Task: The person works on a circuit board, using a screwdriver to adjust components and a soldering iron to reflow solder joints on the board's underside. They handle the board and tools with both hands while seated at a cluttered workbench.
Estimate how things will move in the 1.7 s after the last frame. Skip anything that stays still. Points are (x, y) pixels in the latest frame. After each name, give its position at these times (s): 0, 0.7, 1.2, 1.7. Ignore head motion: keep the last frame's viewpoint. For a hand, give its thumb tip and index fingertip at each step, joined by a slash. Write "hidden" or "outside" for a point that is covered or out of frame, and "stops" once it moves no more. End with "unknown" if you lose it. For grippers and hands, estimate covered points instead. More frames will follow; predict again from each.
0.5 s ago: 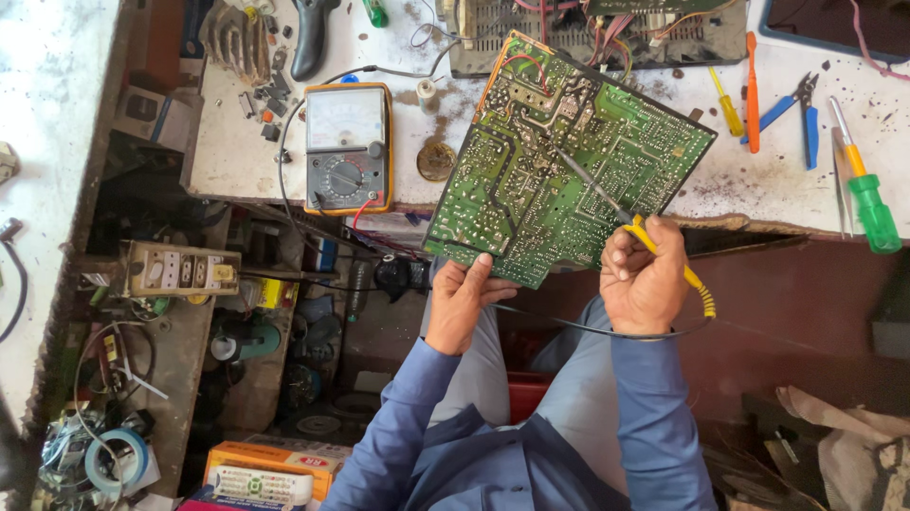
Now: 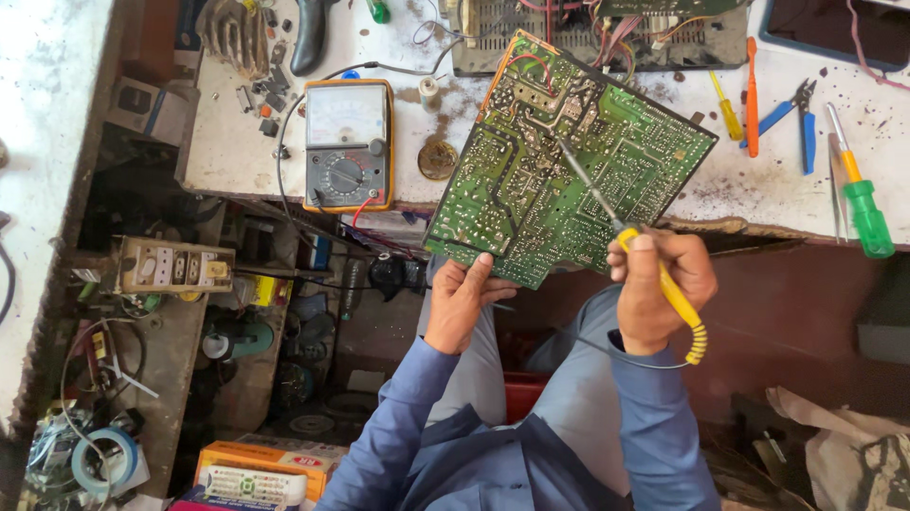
yellow-handled soldering iron: (633, 243) (615, 239) (613, 243) (606, 238)
right hand: (647, 239)/(645, 241) (619, 238)/(630, 231) (621, 239)/(629, 239) (614, 241)/(624, 240)

